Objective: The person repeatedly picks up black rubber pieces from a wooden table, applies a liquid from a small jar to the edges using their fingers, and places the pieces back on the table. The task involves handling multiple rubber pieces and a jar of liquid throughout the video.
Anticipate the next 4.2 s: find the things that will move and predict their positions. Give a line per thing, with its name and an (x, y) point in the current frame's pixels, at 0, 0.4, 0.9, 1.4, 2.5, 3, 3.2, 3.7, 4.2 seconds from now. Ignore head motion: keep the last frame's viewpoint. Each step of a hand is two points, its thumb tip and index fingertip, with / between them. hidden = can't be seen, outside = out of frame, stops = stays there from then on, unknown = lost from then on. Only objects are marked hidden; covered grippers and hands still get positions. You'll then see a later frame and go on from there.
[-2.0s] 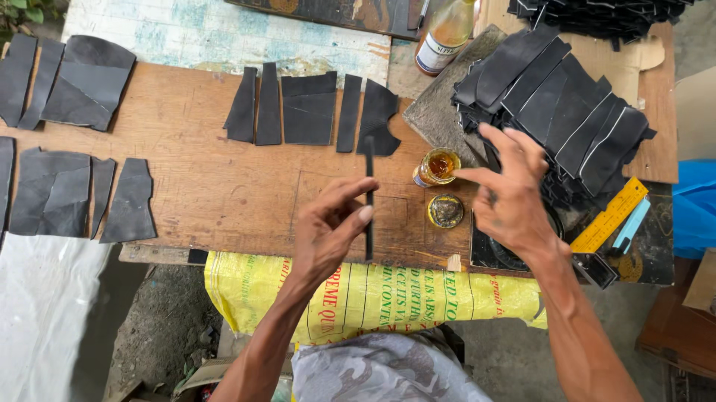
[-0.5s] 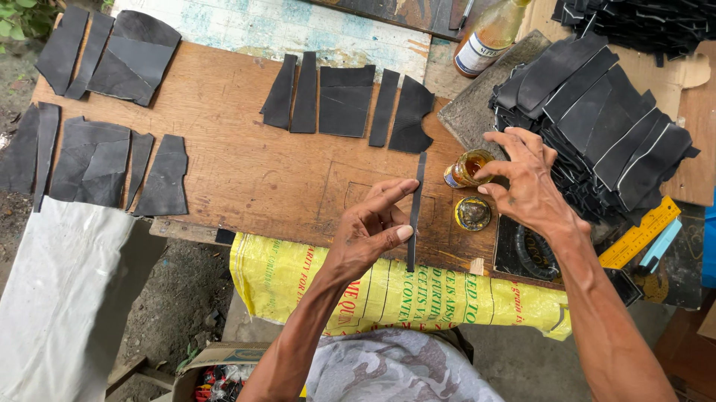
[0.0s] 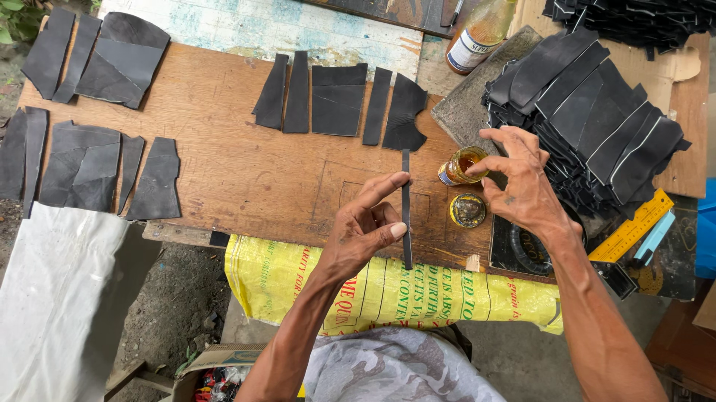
thin black rubber strip: (406, 209) (408, 210) (420, 210) (421, 210) (420, 193) (422, 193) (422, 192) (417, 185) (414, 186)
left hand: (407, 230)/(403, 177) (409, 230)/(403, 174) (419, 234)/(418, 173) (419, 234)/(420, 172) (420, 217)/(414, 153) (423, 224)/(416, 153) (421, 222)/(415, 152) (420, 216)/(409, 146) (416, 213)/(405, 153)
right hand: (483, 189)/(470, 177) (483, 185)/(473, 177) (432, 197)/(443, 158) (432, 202)/(432, 169) (437, 226)/(423, 201) (431, 221)/(427, 193) (436, 212)/(427, 193) (442, 219)/(424, 208) (470, 192)/(467, 173)

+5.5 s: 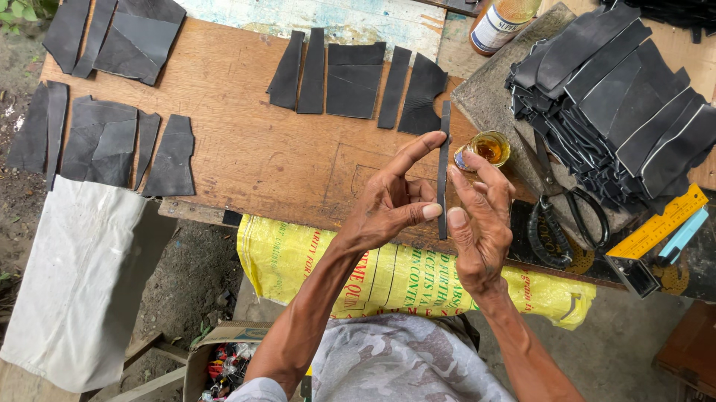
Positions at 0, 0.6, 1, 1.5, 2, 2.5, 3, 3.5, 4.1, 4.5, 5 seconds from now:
thin black rubber strip: (442, 171) (433, 157) (436, 153) (434, 152) (440, 158) (439, 161) (443, 174) (439, 171) (446, 187) (455, 188) (455, 183)
left hand: (443, 214)/(441, 135) (439, 206)/(426, 123) (443, 203)/(431, 121) (440, 198)/(423, 121) (443, 203)/(432, 125) (444, 202)/(430, 127) (444, 219)/(442, 137) (438, 217)/(433, 137) (443, 233)/(443, 144) (450, 237)/(453, 144) (449, 233)/(447, 141)
right hand: (454, 213)/(451, 175) (465, 228)/(470, 189) (448, 231)/(449, 189) (435, 227)/(445, 197) (426, 220)/(446, 188) (437, 224)/(450, 225) (437, 249)/(450, 182) (474, 202)/(487, 172) (491, 177)/(497, 164) (470, 176)/(469, 142) (478, 181)/(462, 159)

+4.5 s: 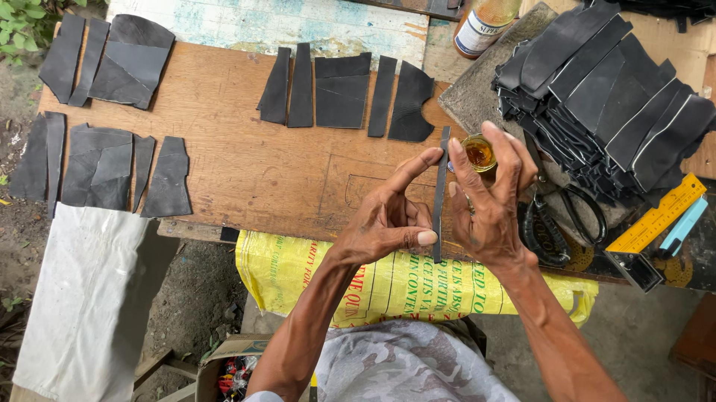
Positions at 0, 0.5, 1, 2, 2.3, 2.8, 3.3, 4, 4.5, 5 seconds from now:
thin black rubber strip: (440, 194) (439, 189) (444, 197) (432, 176) (435, 176) (434, 174) (433, 174) (432, 179) (433, 176) (416, 154)
left hand: (436, 243)/(436, 150) (435, 240)/(430, 148) (440, 247)/(439, 155) (438, 223)/(423, 134) (441, 224)/(425, 134) (442, 223)/(425, 132) (440, 218)/(421, 133) (436, 223)/(423, 137) (436, 219)/(420, 134) (429, 195)/(393, 121)
right hand: (455, 180)/(450, 148) (463, 185)/(445, 165) (469, 171)/(452, 148) (449, 194)/(440, 178) (462, 208)/(456, 163) (465, 220)/(440, 159) (465, 209)/(449, 165) (469, 181)/(479, 160) (448, 219)/(439, 174) (444, 210)/(481, 163)

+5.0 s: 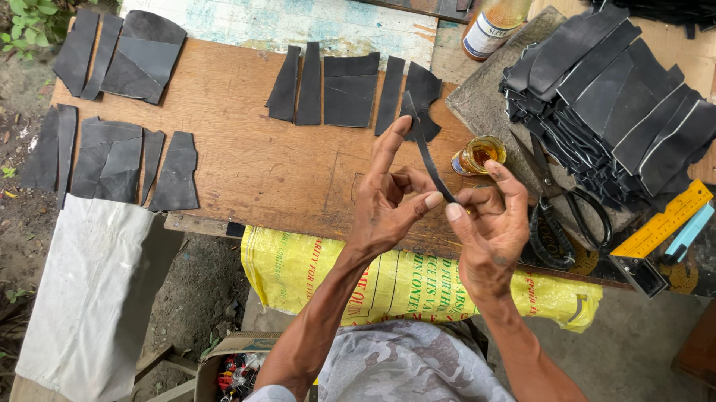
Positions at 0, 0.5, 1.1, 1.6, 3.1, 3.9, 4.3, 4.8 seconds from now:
thin black rubber strip: (425, 154) (444, 194) (407, 200) (398, 206) (445, 202) (445, 205) (443, 197) (447, 199)
left hand: (436, 195)/(404, 121) (418, 197)/(407, 154) (406, 202)/(413, 178) (396, 217)/(398, 174) (439, 224)/(443, 168) (440, 229)/(447, 173) (439, 219)/(441, 160) (441, 223)/(444, 162)
right hand: (451, 210)/(490, 164) (493, 184)/(519, 94) (513, 183)/(485, 158) (523, 174)/(499, 162) (457, 192)/(473, 151) (458, 194)/(469, 150) (452, 209)/(455, 182) (462, 207)/(459, 178)

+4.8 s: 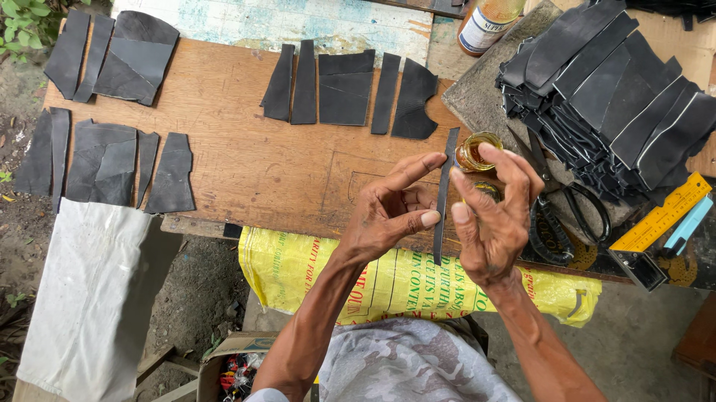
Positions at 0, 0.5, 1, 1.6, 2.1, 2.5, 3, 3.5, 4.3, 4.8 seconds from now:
thin black rubber strip: (442, 195) (442, 194) (446, 199) (433, 187) (431, 177) (434, 172) (437, 172) (434, 171) (432, 167) (430, 161)
left hand: (436, 220)/(438, 158) (438, 219)/(438, 155) (440, 226)/(443, 162) (430, 216)/(428, 149) (431, 216)/(420, 139) (434, 217)/(423, 133) (437, 219)/(428, 135) (436, 217)/(427, 133) (434, 209)/(420, 130) (434, 202)/(416, 123)
right hand: (457, 203)/(453, 174) (462, 206)/(454, 180) (471, 197)/(462, 168) (492, 181)/(490, 167) (483, 173)/(488, 161) (446, 204)/(443, 171) (451, 205)/(445, 173) (450, 214)/(442, 181) (449, 232)/(444, 206) (446, 235)/(448, 194)

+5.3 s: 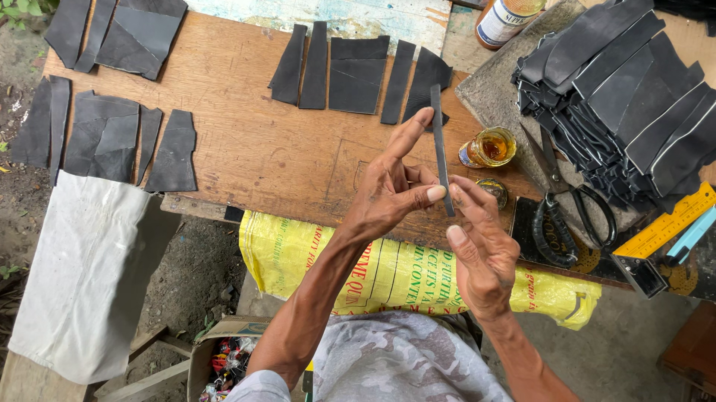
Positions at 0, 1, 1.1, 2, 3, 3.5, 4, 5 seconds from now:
thin black rubber strip: (440, 151) (460, 203) (456, 190) (374, 217) (161, 47) (148, 50) (141, 51) (146, 40)
left hand: (444, 192)/(426, 112) (444, 243)/(460, 153) (448, 232)/(451, 144) (327, 196)/(317, 174) (143, 81)/(124, 80) (138, 80)/(120, 83) (72, 40)/(77, 48) (106, 24)/(113, 48)
right hand: (452, 236)/(454, 196) (519, 163)/(499, 128) (529, 169)/(539, 114) (416, 235)/(430, 176) (223, 78)/(172, 16) (213, 76)/(133, 17) (216, 77)/(135, 22) (283, 86)/(255, 26)

